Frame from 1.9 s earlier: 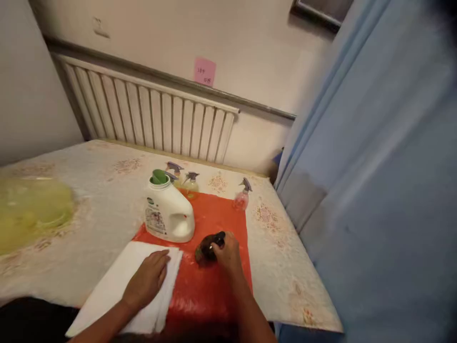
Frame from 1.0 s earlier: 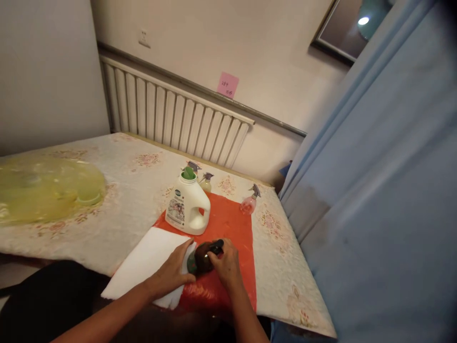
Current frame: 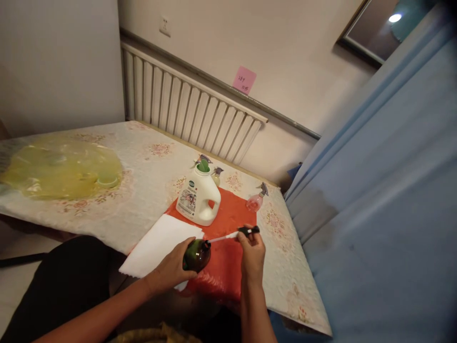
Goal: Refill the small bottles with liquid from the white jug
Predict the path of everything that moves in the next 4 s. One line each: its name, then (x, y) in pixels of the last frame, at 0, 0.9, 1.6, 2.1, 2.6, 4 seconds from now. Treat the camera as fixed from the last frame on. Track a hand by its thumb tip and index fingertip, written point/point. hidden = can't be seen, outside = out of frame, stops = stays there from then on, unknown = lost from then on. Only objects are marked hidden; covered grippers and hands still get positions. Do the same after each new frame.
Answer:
dark green bottle: (197, 255) (182, 248) (188, 232) (190, 219) (185, 219) (190, 209)
black pump head with tube: (243, 232) (231, 243) (224, 243) stops
white jug with green spout: (199, 196) (199, 196) (199, 196) (199, 196) (197, 194) (226, 226)
left hand: (190, 272)/(194, 239) (179, 262)/(179, 232) (185, 246)/(188, 218) (187, 233)/(192, 207) (179, 233)/(189, 207) (189, 219)/(191, 199)
right hand: (240, 232)/(244, 225) (227, 240)/(229, 243) (224, 230)/(225, 227) (212, 207)/(218, 199) (209, 202)/(211, 204) (242, 218)/(246, 221)

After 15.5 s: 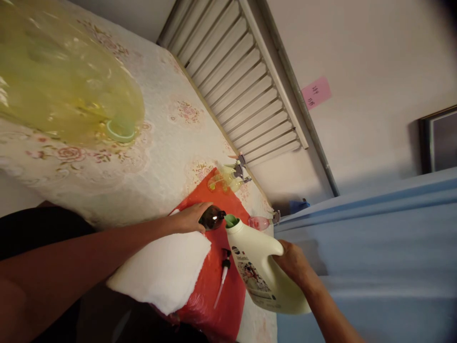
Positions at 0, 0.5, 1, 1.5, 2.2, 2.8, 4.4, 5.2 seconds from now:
white jug with green spout: (261, 267) (261, 267) (261, 267) (261, 267) (261, 267) (261, 267) (250, 206) (242, 204)
right hand: (275, 252)/(271, 254) (275, 253)/(272, 254) (275, 253)/(272, 254) (275, 253)/(272, 255) (275, 253)/(273, 255) (275, 253)/(272, 255) (258, 217)/(259, 213) (246, 219)/(248, 213)

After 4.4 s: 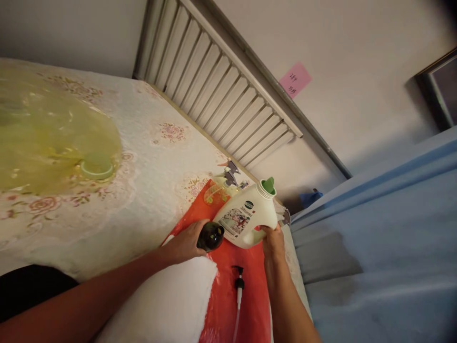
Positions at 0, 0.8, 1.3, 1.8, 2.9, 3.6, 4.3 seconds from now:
black pump head with tube: (239, 284) (239, 284) (241, 282) (244, 269) (234, 227) (226, 229) (226, 230)
right hand: (262, 225)/(263, 220) (250, 229)/(252, 222) (236, 279)/(241, 282) (243, 265)/(243, 267) (231, 230)/(236, 220) (221, 235)/(224, 224) (218, 237)/(222, 223)

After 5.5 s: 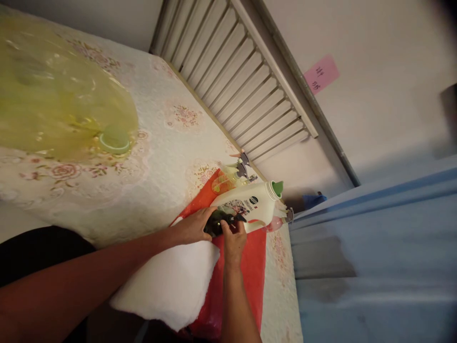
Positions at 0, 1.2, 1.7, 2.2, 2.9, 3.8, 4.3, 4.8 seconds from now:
dark green bottle: (216, 224) (223, 222) (221, 223) (226, 224) (270, 251) (274, 240) stops
black pump head with tube: (233, 220) (241, 220) (240, 219) (247, 224) (293, 253) (290, 239) (289, 234) (288, 235)
right hand: (224, 220)/(229, 216) (209, 226)/(226, 216) (209, 227)/(226, 217) (214, 227)/(229, 218) (265, 249)/(271, 248) unknown

